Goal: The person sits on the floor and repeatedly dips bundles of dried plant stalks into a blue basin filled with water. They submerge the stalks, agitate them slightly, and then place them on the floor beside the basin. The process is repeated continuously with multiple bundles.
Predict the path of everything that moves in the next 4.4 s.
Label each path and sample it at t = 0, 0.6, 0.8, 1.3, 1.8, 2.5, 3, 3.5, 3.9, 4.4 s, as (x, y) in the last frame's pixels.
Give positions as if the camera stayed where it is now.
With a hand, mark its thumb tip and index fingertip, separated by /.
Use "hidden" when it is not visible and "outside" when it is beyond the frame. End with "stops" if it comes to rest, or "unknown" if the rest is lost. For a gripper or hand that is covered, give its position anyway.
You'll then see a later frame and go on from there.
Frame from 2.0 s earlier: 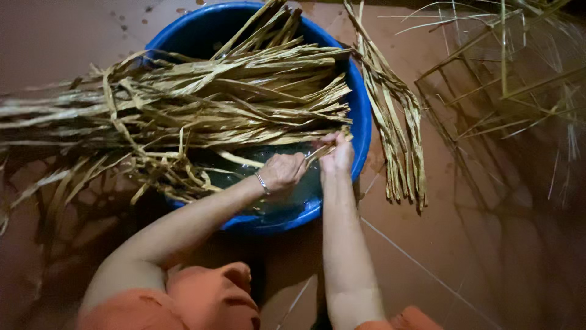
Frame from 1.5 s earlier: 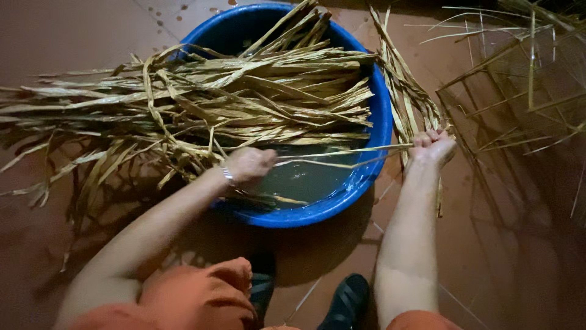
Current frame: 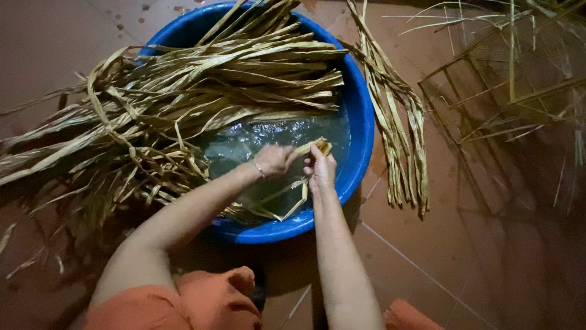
small bundle of dried stalks: (298, 154) (304, 163) (314, 157) (316, 143) (288, 184) (290, 190) (296, 188) (299, 167) (323, 157) (295, 186)
left hand: (298, 155)/(290, 158) (288, 180)/(281, 181) (283, 181)/(276, 181) (223, 156)/(217, 155) (218, 173)/(218, 174) (241, 146)/(253, 132) (293, 152)/(288, 149) (302, 157)/(297, 156) (290, 172)/(283, 171) (229, 183)/(228, 182)
right hand: (314, 145)/(314, 147) (346, 119)/(340, 120) (374, 114)/(366, 114) (433, 99)/(420, 100) (324, 134)/(323, 139) (314, 136)/(315, 141) (304, 137)/(306, 137) (318, 134)/(311, 135) (397, 119)/(391, 122) (367, 121)/(366, 130)

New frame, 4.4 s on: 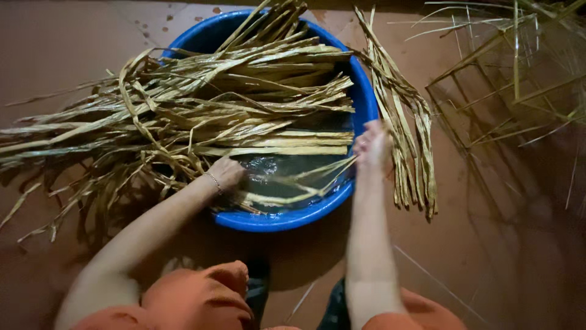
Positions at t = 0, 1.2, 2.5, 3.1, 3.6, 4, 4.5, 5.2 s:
small bundle of dried stalks: (302, 183) (296, 189) (316, 151) (336, 154) (289, 189) (293, 190) (300, 190) (314, 161)
left hand: (239, 180)/(238, 179) (302, 145)/(301, 153) (308, 158)/(302, 167) (260, 174)/(261, 167) (221, 167)/(218, 169) (270, 160)/(277, 146) (308, 138)/(303, 148) (306, 162)/(298, 166)
right hand: (373, 121)/(371, 129) (306, 140)/(310, 140) (351, 115)/(347, 118) (456, 122)/(445, 131) (339, 135)/(337, 150) (335, 139)/(336, 149) (329, 142)/(322, 147) (338, 136)/(336, 139)

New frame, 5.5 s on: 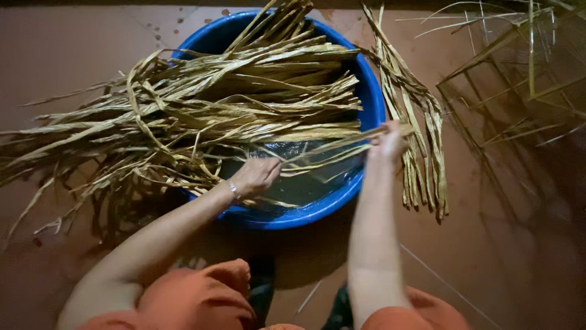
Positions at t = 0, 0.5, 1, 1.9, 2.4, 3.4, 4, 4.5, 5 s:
small bundle of dried stalks: (325, 153) (309, 172) (297, 188) (305, 158) (295, 166) (334, 152) (351, 153) (308, 166) (302, 184)
left hand: (278, 167)/(274, 169) (253, 164)/(257, 155) (271, 196)/(272, 188) (298, 156)/(297, 165) (291, 154)/(294, 157) (300, 164)/(293, 164) (239, 164)/(241, 161) (265, 167)/(270, 154) (264, 171)/(275, 162)
right hand: (388, 123)/(391, 127) (355, 131)/(358, 130) (330, 143)/(332, 151) (320, 132)/(315, 133) (309, 130)/(304, 129) (422, 110)/(410, 115) (481, 123)/(470, 124) (345, 129)/(345, 132) (311, 147)/(312, 146)

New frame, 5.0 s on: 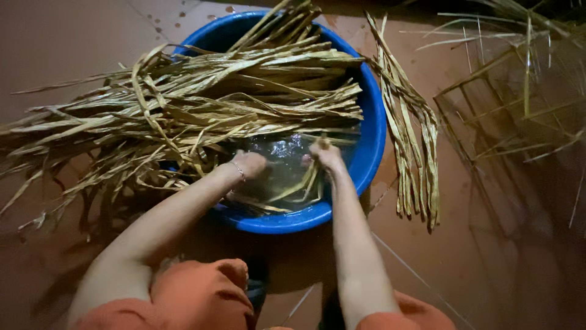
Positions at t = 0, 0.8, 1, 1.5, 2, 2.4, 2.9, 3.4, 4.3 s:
small bundle of dried stalks: (300, 186) (341, 122) (340, 129) (290, 143) (306, 150) (315, 149) (303, 162) (310, 148) (320, 143)
left hand: (263, 171)/(274, 162) (293, 153)/(296, 148) (273, 157)/(271, 150) (284, 156)/(282, 149) (298, 162)/(294, 156) (269, 163)/(271, 161) (239, 173)/(240, 172) (275, 152)/(277, 141) (265, 162)/(265, 160)
right hand: (311, 149)/(312, 148) (469, 35)/(450, 58) (465, 40)/(452, 58) (290, 168)/(286, 129) (324, 153)/(325, 151) (359, 147)/(358, 146) (329, 158)/(328, 162) (346, 144)/(343, 146) (382, 130)/(386, 128)

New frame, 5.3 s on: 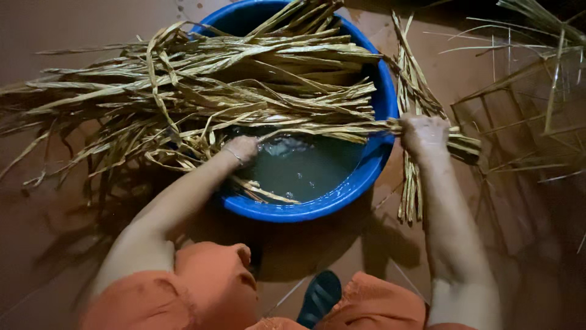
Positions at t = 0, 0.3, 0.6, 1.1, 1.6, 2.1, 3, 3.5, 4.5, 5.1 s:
small bundle of dried stalks: (325, 130) (317, 146) (322, 132) (317, 134) (321, 141) (306, 142) (325, 122) (315, 102) (473, 98) (425, 127)
left hand: (261, 148)/(256, 149) (283, 159)/(274, 165) (252, 143)/(246, 144) (263, 140)/(255, 135) (311, 152)/(310, 146) (255, 150)/(256, 148) (307, 138)/(313, 132) (254, 111)/(256, 102) (479, 39)/(527, 8) (301, 157)/(312, 141)
right hand: (410, 130)/(407, 129) (349, 145)/(348, 145) (395, 132)/(394, 134) (357, 137)/(355, 137) (356, 140)/(347, 137) (360, 137)/(353, 136) (378, 123)/(378, 121) (392, 138)/(395, 111) (534, 150)/(525, 154) (466, 187)/(466, 185)

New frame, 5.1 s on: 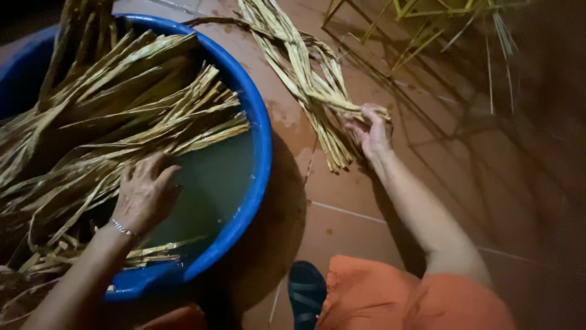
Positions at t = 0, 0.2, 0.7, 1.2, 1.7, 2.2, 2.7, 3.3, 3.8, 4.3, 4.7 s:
small bundle of dried stalks: (302, 73) (302, 89) (306, 89) (290, 78) stops
single dried stalk: (156, 249) (156, 249) (171, 240) (155, 209) (175, 217) (197, 178) (181, 182) (183, 191) (186, 181) (178, 181) (166, 151)
left hand: (179, 191)/(179, 169) (174, 209)/(175, 187) (178, 239)/(176, 230) (171, 201)/(171, 200) (186, 208)/(186, 208) (143, 187)/(143, 182) (183, 201)/(186, 190) (188, 196)/(190, 185) (199, 180)/(203, 184) (196, 170)/(204, 176) (180, 147)/(190, 155)
right hand: (364, 112)/(365, 109) (343, 148)/(348, 137) (349, 148)/(349, 146) (299, 136)/(300, 133) (212, 197)/(214, 195) (221, 178)/(220, 169) (209, 167)/(213, 172) (196, 181)/(203, 181) (197, 162)/(199, 172) (186, 167)/(187, 178) (180, 121)/(178, 132)

